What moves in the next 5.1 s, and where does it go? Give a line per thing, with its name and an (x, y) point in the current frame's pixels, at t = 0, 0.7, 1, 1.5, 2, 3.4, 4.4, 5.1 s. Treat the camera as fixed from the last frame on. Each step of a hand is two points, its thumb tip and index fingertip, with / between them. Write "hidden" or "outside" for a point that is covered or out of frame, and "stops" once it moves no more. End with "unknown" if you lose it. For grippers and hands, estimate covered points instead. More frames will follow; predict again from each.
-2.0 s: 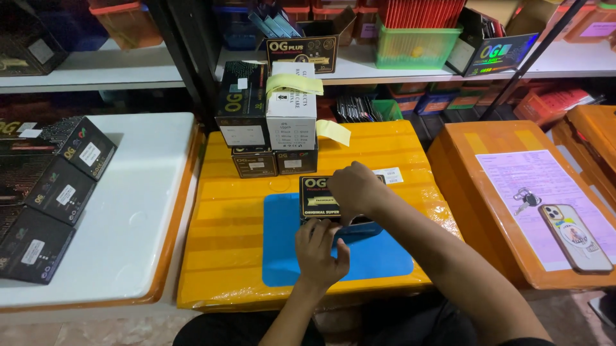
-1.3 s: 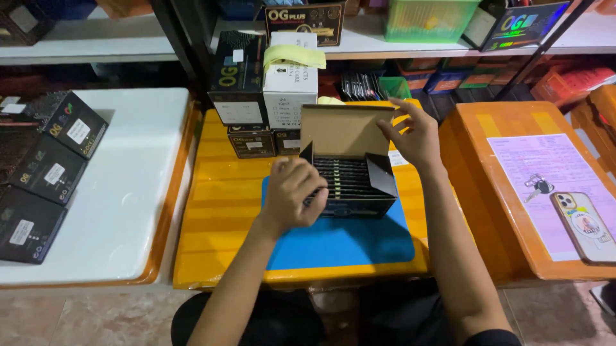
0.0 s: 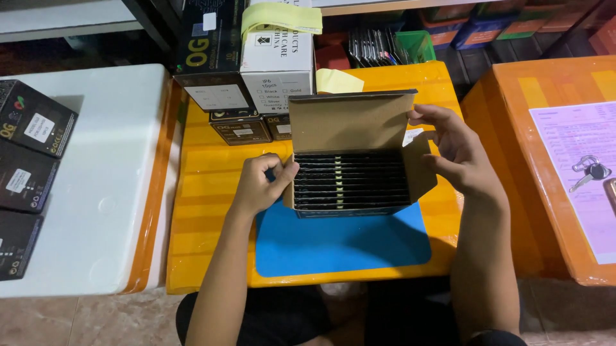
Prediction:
black OG Plus cardboard box: (350, 178) (348, 177) (347, 179) (343, 193) (345, 184) (427, 114) (411, 111) (415, 120)
stack of black OG Plus bubble packets: (350, 182) (350, 182) (350, 182) (332, 199) (333, 186) hidden hidden hidden
left hand: (300, 162)/(277, 186) (296, 168)/(296, 161) (294, 169)/(293, 161) (301, 191)/(292, 179) (271, 157)/(266, 162) (306, 170)/(303, 166) (401, 188)/(333, 123) (393, 218)/(335, 118)
right hand: (421, 154)/(419, 107) (404, 176)/(413, 167) (412, 193)/(404, 150) (335, 241)/(347, 143) (341, 226)/(344, 152) (477, 117)/(442, 95) (464, 139)/(405, 119) (470, 137)/(434, 130)

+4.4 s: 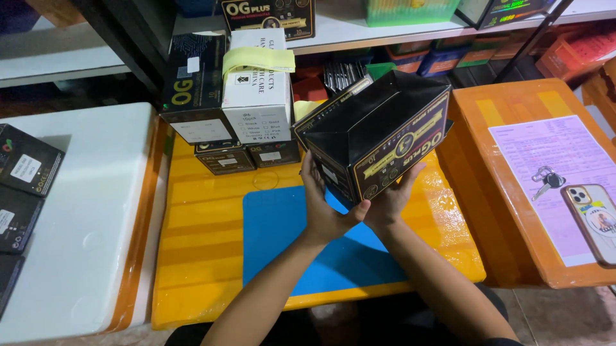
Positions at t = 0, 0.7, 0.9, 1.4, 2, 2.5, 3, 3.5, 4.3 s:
black OG Plus cardboard box: (377, 135) (381, 143) (374, 146) (368, 160) (354, 153) (347, 150) (223, 127) (146, 126) (210, 123)
stack of black OG Plus bubble packets: hidden hidden hidden hidden hidden hidden (383, 149) (346, 202) (314, 236)
left hand: (374, 204)/(309, 148) (368, 231)/(309, 144) (362, 209)/(317, 147) (358, 213)/(316, 160) (342, 201)/(292, 173) (326, 201)/(278, 175) (200, 195)/(188, 158) (147, 205)/(146, 169) (168, 191)/(181, 158)
right hand: (425, 157)/(374, 141) (432, 154)/(401, 150) (423, 155)/(397, 162) (402, 164)/(384, 183) (410, 164)/(368, 147) (401, 161)/(368, 151) (417, 144)/(389, 133) (330, 195)/(328, 177) (307, 224)/(300, 186)

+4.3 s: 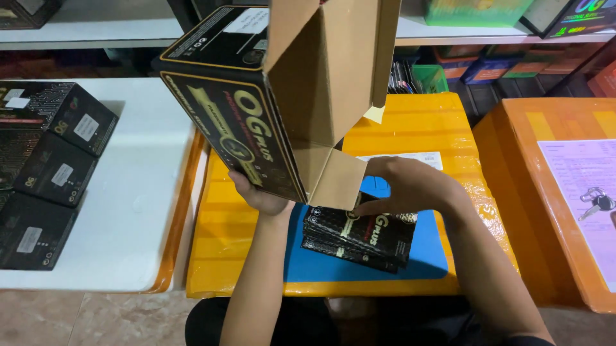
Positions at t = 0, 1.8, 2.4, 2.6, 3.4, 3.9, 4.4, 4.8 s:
black OG Plus cardboard box: (274, 106) (302, 193) (453, 93) (441, 99) (439, 88) (446, 89) stops
left hand: (229, 168)/(244, 136) (290, 195)/(280, 137) (339, 187)/(345, 172) (336, 179)/(344, 172) (324, 167)/(342, 178) (299, 155)/(311, 183) (355, 220)/(317, 209) (339, 242)/(316, 212)
right hand: (358, 216)/(352, 178) (373, 238)/(402, 212) (481, 128)/(471, 111) (469, 124)/(452, 114) (453, 110)/(451, 84) (476, 204)/(454, 201) (392, 246)/(400, 265) (401, 257)/(406, 234)

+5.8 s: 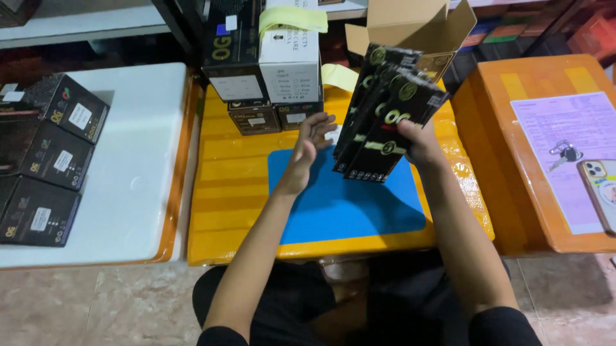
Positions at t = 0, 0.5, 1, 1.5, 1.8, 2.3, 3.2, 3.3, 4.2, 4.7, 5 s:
stack of black OG Plus bubble packets: (387, 115) (367, 133) (367, 135) (374, 135) (413, 102) (418, 87) (412, 85) stops
single black OG Plus bubble packet: hidden hidden hidden hidden hidden hidden hidden hidden (353, 126) (326, 138) (326, 141)
strip of white barcode labels: (334, 136) (334, 136) (334, 136) (334, 136) (334, 136) (365, 128) stops
left hand: (304, 147)/(326, 116) (367, 176)/(341, 113) (368, 177)/(337, 113) (359, 172)/(339, 110) (350, 150)/(331, 103) (344, 152)/(340, 123) (344, 151)/(339, 125) (350, 157)/(346, 131) (355, 166)/(331, 106) (333, 155)/(321, 110) (332, 162)/(325, 113)
right hand: (393, 119)/(392, 99) (374, 171)/(391, 96) (351, 182)/(350, 150) (355, 169)/(357, 142) (407, 112)/(393, 107) (418, 59)/(389, 81) (430, 91)/(463, 108) (438, 83)/(480, 101) (365, 127)/(374, 97) (373, 135)/(369, 124) (360, 149)/(361, 141)

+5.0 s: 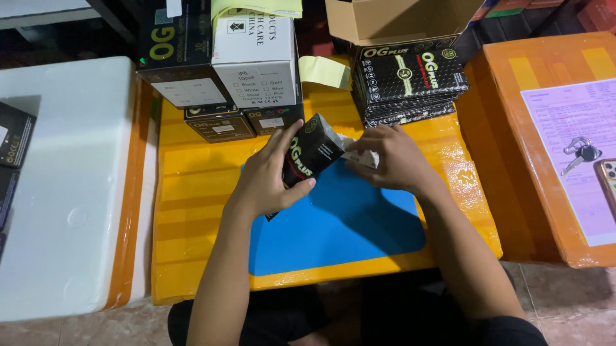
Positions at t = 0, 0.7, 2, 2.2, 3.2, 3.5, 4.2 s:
single black OG Plus bubble packet: (304, 161) (309, 166) (322, 184) (304, 156) stops
phone LCD screen with blue film: hidden hidden (319, 131) (334, 126) (343, 110) (342, 111) (393, 88)
left hand: (312, 186)/(302, 123) (327, 185)/(339, 139) (317, 159)/(307, 174) (344, 178)/(335, 158) (330, 178)/(329, 204) (345, 168)/(350, 164) (354, 184)/(355, 161)
right hand: (347, 162)/(348, 151) (355, 160)/(353, 153) (353, 170)/(343, 158) (358, 167)/(350, 155) (362, 155)/(355, 140) (353, 163)/(351, 150) (398, 125)/(395, 112)

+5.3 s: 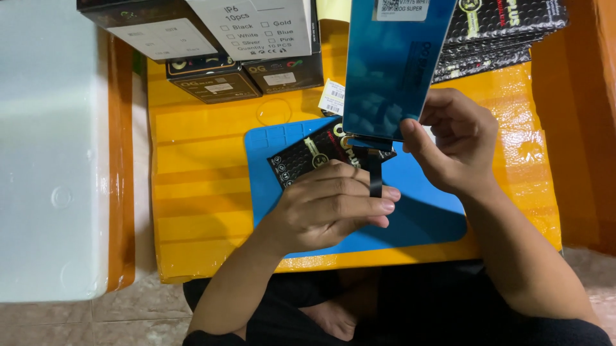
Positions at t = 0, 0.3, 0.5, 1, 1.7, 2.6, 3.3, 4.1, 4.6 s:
phone LCD screen with blue film: (395, 58) (390, 60) (376, 67) (352, 95) (344, 97) (343, 165) (367, 106) (322, 140) (318, 146)
left hand: (392, 217)/(396, 212) (388, 204)/(392, 199) (377, 180)/(388, 185) (384, 201)/(388, 195) (378, 192)/(388, 191) (382, 195)/(374, 181) (389, 189)/(376, 162) (319, 136)/(316, 138) (309, 135)/(304, 133)
right hand: (406, 124)/(405, 104) (406, 127)/(404, 111) (403, 133)/(395, 120) (391, 154)/(382, 145) (386, 164)/(379, 152) (380, 164)/(357, 185) (380, 168)/(377, 137) (342, 211)/(328, 123) (343, 210)/(326, 132)

